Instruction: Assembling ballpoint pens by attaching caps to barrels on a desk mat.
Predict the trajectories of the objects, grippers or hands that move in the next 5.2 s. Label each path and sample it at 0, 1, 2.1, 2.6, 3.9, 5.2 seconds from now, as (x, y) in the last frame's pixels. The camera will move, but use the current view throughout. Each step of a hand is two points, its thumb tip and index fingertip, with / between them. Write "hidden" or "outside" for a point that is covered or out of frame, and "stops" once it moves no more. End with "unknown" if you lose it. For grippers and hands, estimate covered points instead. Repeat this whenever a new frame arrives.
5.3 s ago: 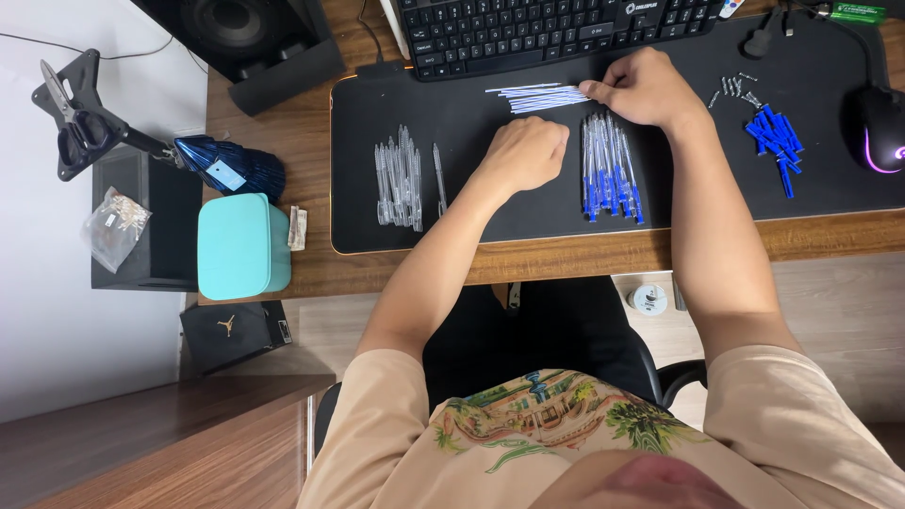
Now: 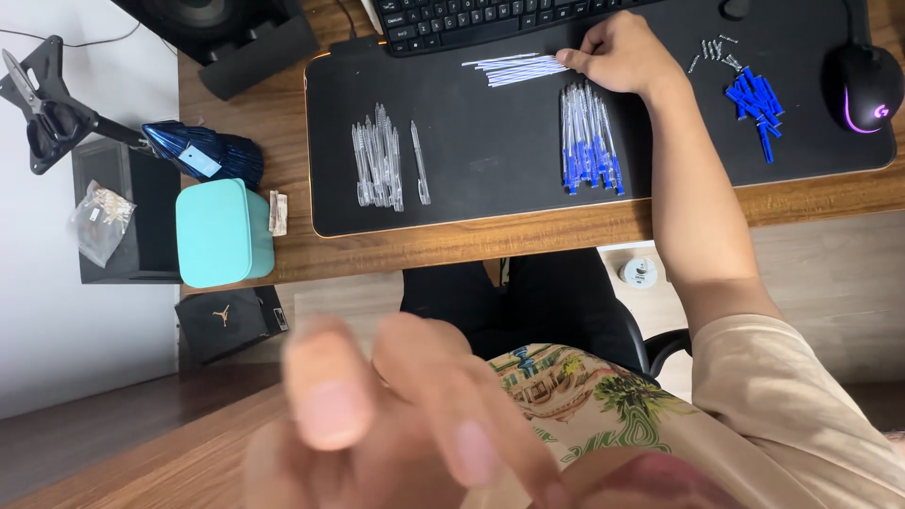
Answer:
left hand: (326, 408)/(356, 438) (428, 431)/(462, 480) (548, 71)/(516, 109) (553, 75)/(523, 109) (558, 81)/(524, 116) (560, 83)/(523, 117)

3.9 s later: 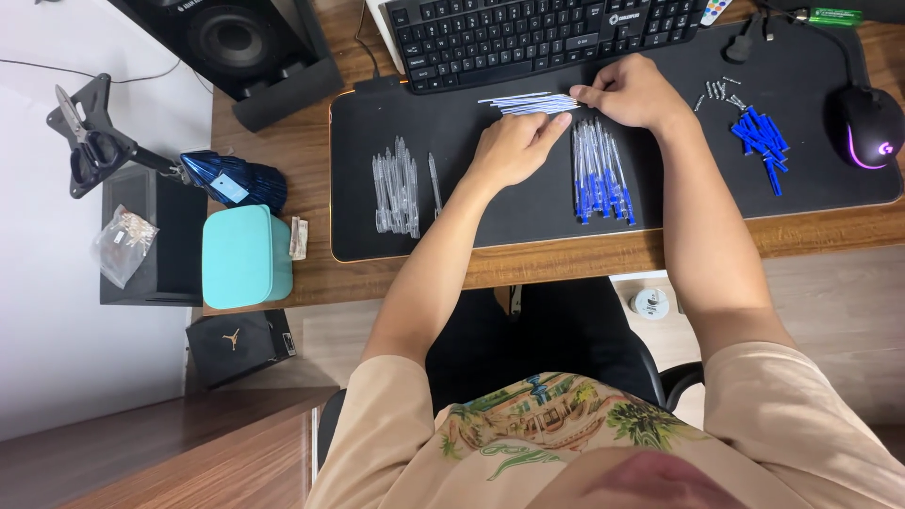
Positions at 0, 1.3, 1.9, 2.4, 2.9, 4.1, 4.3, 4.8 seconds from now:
left hand: (566, 118)/(533, 149) (568, 120)/(533, 151) (567, 121)/(532, 151) (567, 121)/(533, 150) (566, 121)/(533, 150) (551, 153)/(549, 149) (551, 155)/(549, 143) (544, 156)/(546, 149)

